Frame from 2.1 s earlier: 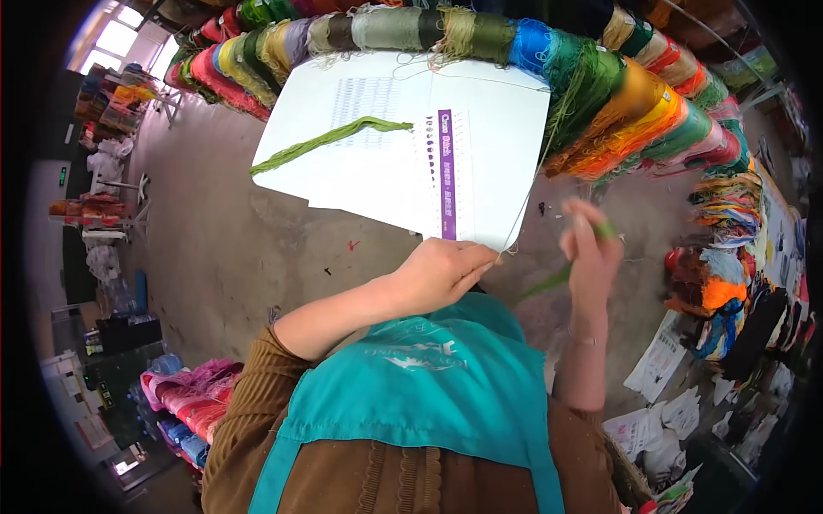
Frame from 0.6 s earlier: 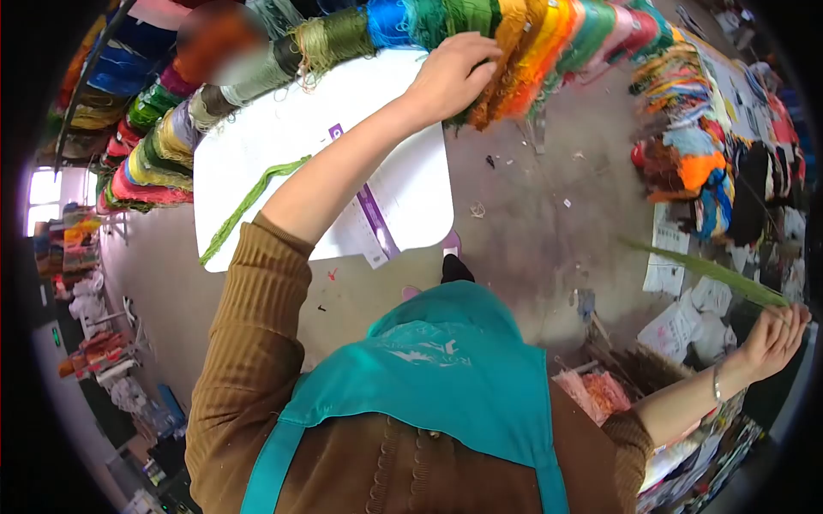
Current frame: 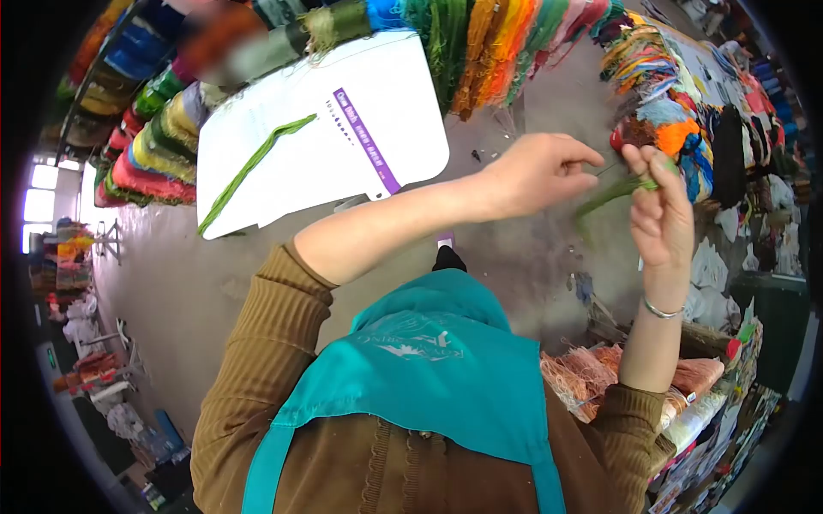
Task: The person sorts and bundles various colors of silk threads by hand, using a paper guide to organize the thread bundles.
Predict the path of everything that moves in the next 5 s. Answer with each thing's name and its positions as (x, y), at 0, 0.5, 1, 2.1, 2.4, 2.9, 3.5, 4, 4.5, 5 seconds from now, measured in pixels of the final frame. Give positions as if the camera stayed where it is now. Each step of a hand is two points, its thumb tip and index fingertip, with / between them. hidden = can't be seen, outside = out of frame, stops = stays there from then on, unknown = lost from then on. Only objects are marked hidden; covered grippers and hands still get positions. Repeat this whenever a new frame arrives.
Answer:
green thread bundle: (620, 189) (527, 179) (472, 195) (606, 319) (608, 279) (585, 163) (533, 42) (479, 56) (418, 77) (377, 94)
left hand: (584, 182)/(592, 167) (498, 188)/(502, 191) (439, 168)/(445, 172) outside outside outside (510, 18)/(513, 16) (480, 78)/(475, 85) (424, 132)/(419, 123) (359, 96)/(356, 87)
right hand: (659, 164)/(648, 149) (543, 148)/(520, 140) (501, 145)/(484, 144) (646, 334)/(644, 342) (639, 269)/(637, 274) (605, 171)/(608, 175) (589, 31)/(576, 31) (512, 45)/(506, 51) (461, 138)/(439, 63) (374, 107)/(360, 76)

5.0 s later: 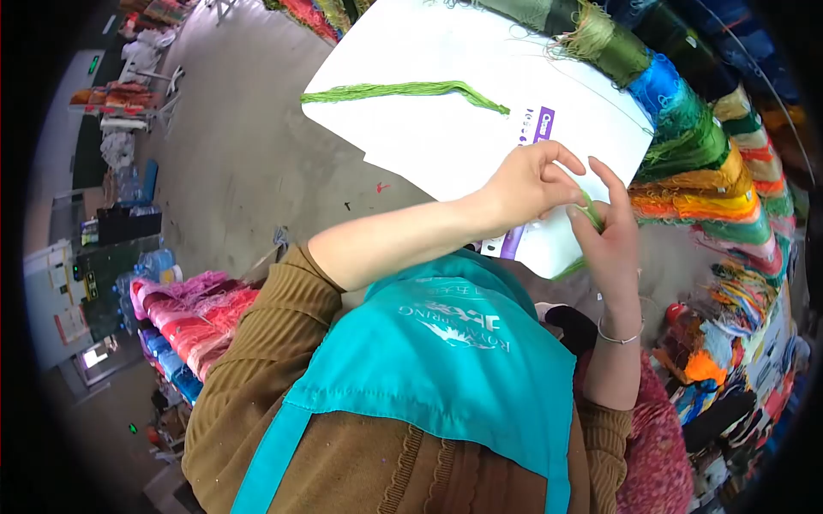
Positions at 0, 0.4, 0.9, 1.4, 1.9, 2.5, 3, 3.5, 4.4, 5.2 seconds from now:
purple and white thread organizer card: (518, 229) (518, 229) (514, 142) (523, 150) (524, 144) (518, 145) (511, 139) (511, 143) (515, 144) (509, 139)
green thread bundle: (588, 209) (532, 170) (564, 124) (564, 126) (561, 124) (532, 109) (535, 107) (544, 116) (404, 105) (437, 120)
left hand: (575, 194)/(580, 175) (527, 154)/(524, 134) (517, 96)/(512, 95) (528, 107)/(527, 106) (533, 102)/(540, 107) (513, 97)/(517, 103) (524, 91)/(526, 107) (537, 109)/(535, 119) (310, 101)/(318, 98) (461, 108)/(456, 101)
right hand: (574, 216)/(592, 167) (542, 168)/(541, 158) (545, 108)/(545, 109) (544, 111)/(545, 110) (546, 110)/(547, 106) (548, 114)/(546, 107) (537, 105)/(541, 107) (536, 104)/(536, 100) (527, 108)/(531, 107) (536, 116)/(535, 108)

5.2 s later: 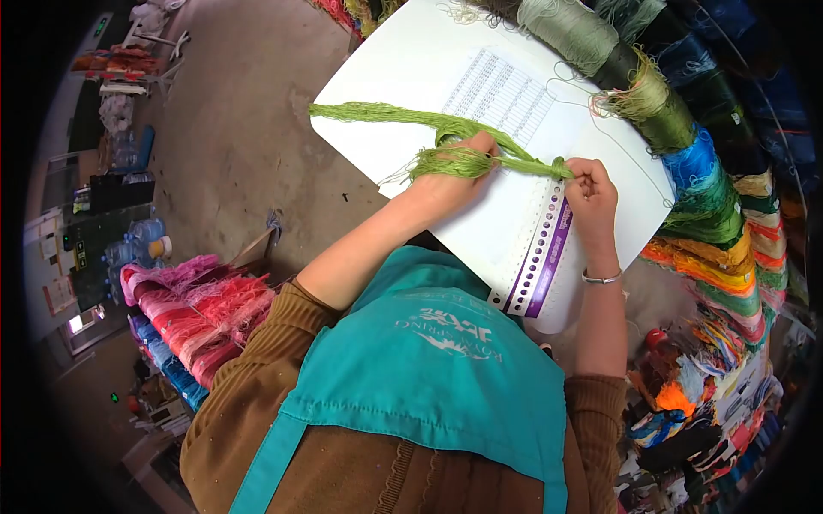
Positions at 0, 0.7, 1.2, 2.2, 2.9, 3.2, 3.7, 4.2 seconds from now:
purple and white thread organizer card: (547, 244) (546, 245) (548, 254) (543, 262) (553, 240) (551, 239) (616, 204) (595, 212)
green thread bundle: (424, 118) (424, 118) (424, 118) (424, 118) (424, 118) (424, 118) (532, 16) (508, 37)
green thread bundle: (460, 161) (456, 160) (419, 146) (421, 132) (421, 132) (421, 132) (527, 23) (502, 44)
left hand: (493, 163)/(489, 155) (486, 160)/(485, 153) (423, 146)/(422, 142) (517, 229)/(516, 208) (545, 216)/(547, 184) (505, 180)/(519, 152) outside (468, 74)/(482, 59)
right hand: (567, 181)/(569, 174) (571, 181)/(572, 178) (550, 182)/(557, 165) (549, 180)/(556, 165) (598, 192)/(611, 172) (572, 224)/(571, 197) (646, 183)/(645, 157) (623, 195)/(624, 178)

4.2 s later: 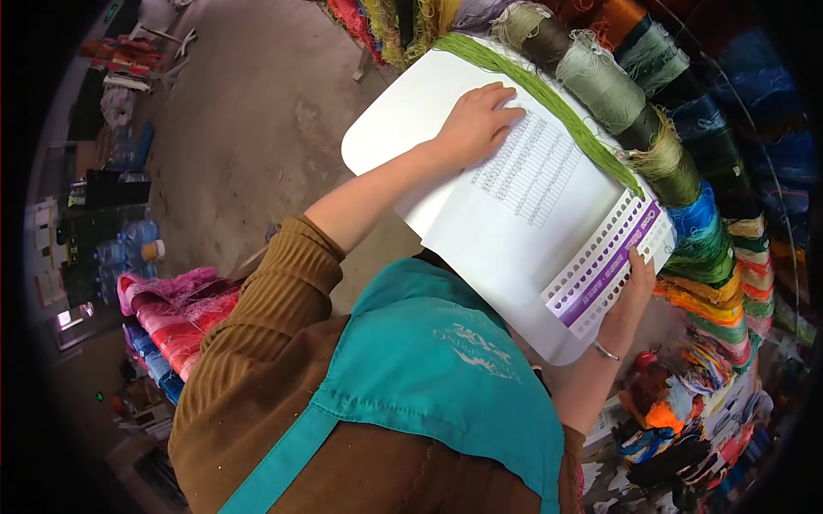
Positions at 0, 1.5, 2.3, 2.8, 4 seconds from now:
purple and white thread organizer card: (610, 263) (598, 259) (605, 234) (563, 243) (563, 243)
left hand: (507, 126)/(523, 113) (473, 127)/(492, 113) (469, 121)/(490, 109) (513, 103)/(533, 94) (697, 227)/(721, 229)
right hand: (635, 249)/(636, 232) (621, 246)/(623, 236) (625, 225)/(632, 207) (633, 264)/(632, 261) (704, 273)/(714, 270)

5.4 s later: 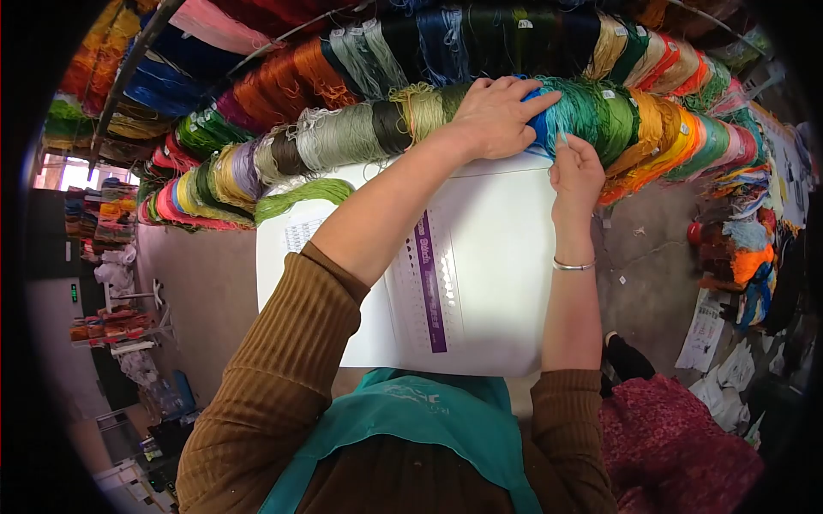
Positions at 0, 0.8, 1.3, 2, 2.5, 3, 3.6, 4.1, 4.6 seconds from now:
turquoise thread bundle: (562, 131) (561, 132) (566, 147) (551, 276) (595, 262) (583, 163) (618, 210) (651, 265) (655, 261)
right hand: (558, 144)/(560, 139) (561, 141)/(564, 143) (570, 159)/(570, 163) (515, 439)/(515, 443) (594, 267)/(593, 265) (566, 156)/(570, 155) (623, 207)/(611, 211) (666, 265)/(668, 277) (677, 258)/(666, 252)

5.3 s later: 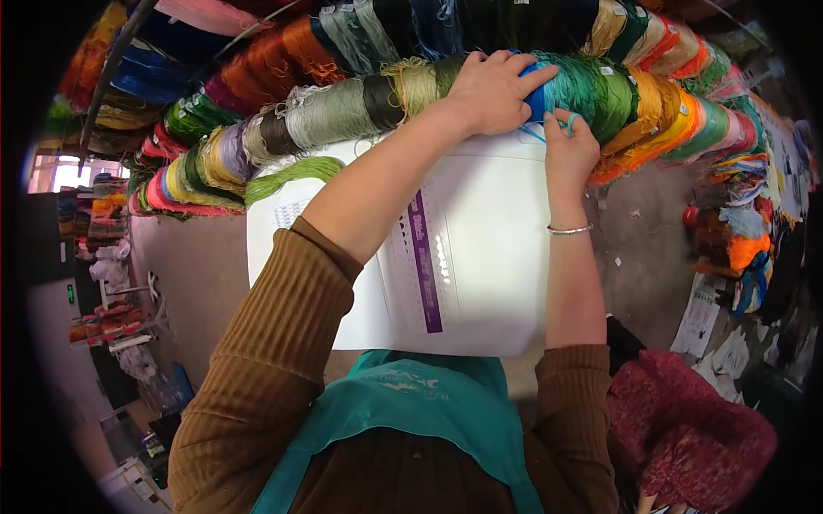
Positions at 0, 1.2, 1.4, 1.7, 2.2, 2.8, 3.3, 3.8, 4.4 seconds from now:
turquoise thread bundle: (570, 125) (578, 126) (572, 125) (575, 122) (578, 169) (529, 412) (591, 381) (529, 459) (420, 405)
left hand: (519, 102)/(552, 67) (520, 102)/(551, 67) (520, 101)/(552, 67) (521, 102)/(551, 67) (521, 102)/(550, 65) (518, 101)/(554, 68) (559, 369)/(605, 361) (450, 417)/(452, 419) (310, 338)/(315, 342)
right hand: (550, 118)/(556, 115) (557, 123)/(556, 121) (551, 120)/(550, 118) (555, 118)/(553, 120) (586, 196)/(580, 197) (525, 434)/(526, 436) (599, 398)/(593, 393) (602, 504)/(598, 497) (615, 493)/(609, 476)

